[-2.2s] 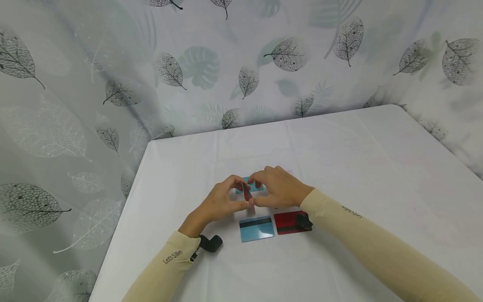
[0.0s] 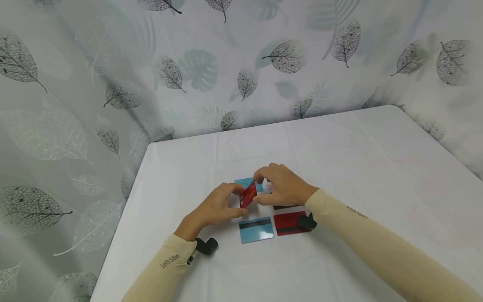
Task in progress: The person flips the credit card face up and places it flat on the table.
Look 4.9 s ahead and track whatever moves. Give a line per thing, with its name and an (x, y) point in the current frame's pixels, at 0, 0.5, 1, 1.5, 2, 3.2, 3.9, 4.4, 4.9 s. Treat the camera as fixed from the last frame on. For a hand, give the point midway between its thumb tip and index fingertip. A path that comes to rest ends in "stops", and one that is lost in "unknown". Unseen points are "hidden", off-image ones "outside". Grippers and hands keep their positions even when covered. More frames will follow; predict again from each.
red VIP card: (248, 195) (249, 199) (250, 202) (249, 203) (249, 203) (258, 201) (258, 201) hidden hidden
black VIP card: (280, 207) (280, 207) (280, 207) (280, 207) (280, 207) (280, 207) (280, 207) (295, 193) (297, 192)
left hand: (248, 202) (246, 204) (248, 206) (247, 207) (247, 207) (255, 202) (276, 200) (279, 200) (279, 202)
right hand: (257, 191) (261, 198) (264, 203) (263, 204) (263, 204) (271, 201) (292, 196) (296, 197) (297, 198)

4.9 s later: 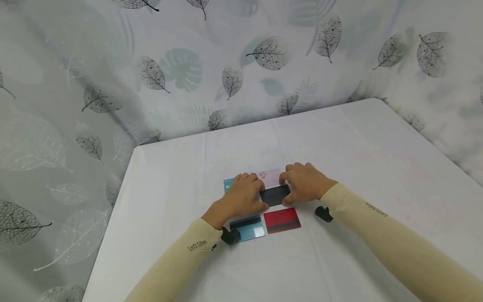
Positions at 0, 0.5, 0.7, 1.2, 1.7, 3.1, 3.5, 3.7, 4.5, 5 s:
left hand: (267, 200) (267, 199) (267, 199) (267, 199) (266, 200) (265, 196) (265, 194) (265, 193) (267, 191) (269, 190)
right hand: (285, 195) (286, 195) (285, 196) (282, 198) (282, 195) (279, 195) (278, 196) (277, 197) stops

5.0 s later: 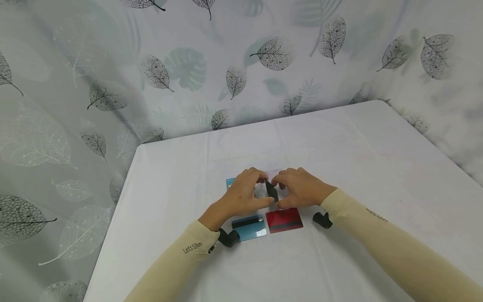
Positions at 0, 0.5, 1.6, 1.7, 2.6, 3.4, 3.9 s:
right hand: (276, 197) (276, 196) (275, 184) (274, 185) (276, 188) (280, 192) (280, 196)

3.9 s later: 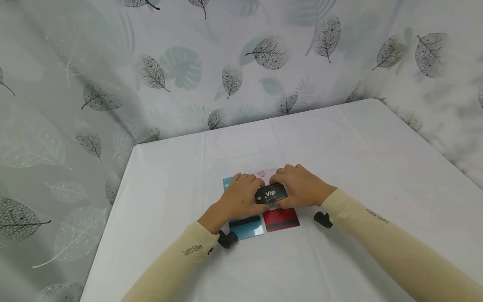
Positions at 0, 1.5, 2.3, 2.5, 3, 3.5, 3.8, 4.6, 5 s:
black VIP card: (271, 194) (269, 196) (269, 198) (270, 200) (262, 207) stops
left hand: (268, 197) (266, 200) (265, 198) (264, 198) (254, 210) (250, 225) stops
right hand: (277, 195) (281, 198) (280, 195) (281, 195) (278, 198) (271, 203) (265, 209) (254, 224) (251, 226)

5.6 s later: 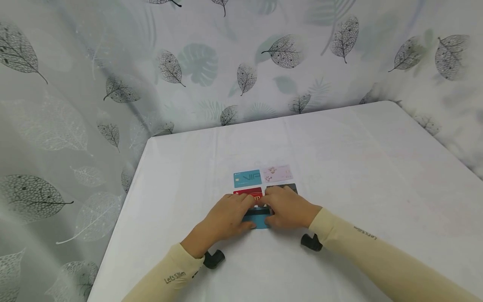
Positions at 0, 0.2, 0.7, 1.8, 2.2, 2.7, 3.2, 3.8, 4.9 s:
light blue VIP card: (257, 219) (258, 220) (258, 219) (257, 216) (256, 213) (255, 212) stops
left hand: (257, 218) (256, 221) (256, 221) (255, 217) (253, 215) (254, 214) (256, 213) (260, 211) (261, 208)

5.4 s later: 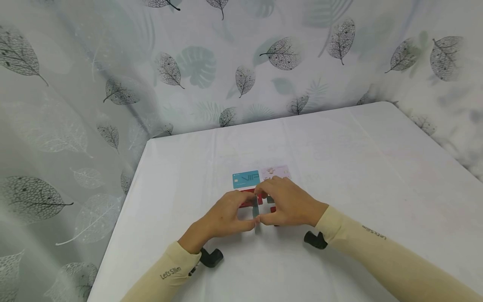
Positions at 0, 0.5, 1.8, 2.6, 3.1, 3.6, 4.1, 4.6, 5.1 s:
light blue VIP card: (256, 209) (255, 209) (252, 216) (253, 217) (252, 217) (266, 213) stops
red card with magnetic stripe: (274, 210) (274, 210) (274, 210) (274, 210) (274, 210) (274, 210) (274, 210) (288, 213) (288, 212)
left hand: (260, 210) (256, 214) (250, 219) (249, 220) (249, 219) (262, 214) (274, 212) (278, 217) (278, 217)
right hand: (259, 208) (262, 206) (267, 215) (268, 217) (269, 216) (275, 214) (283, 213) (288, 213) (289, 214)

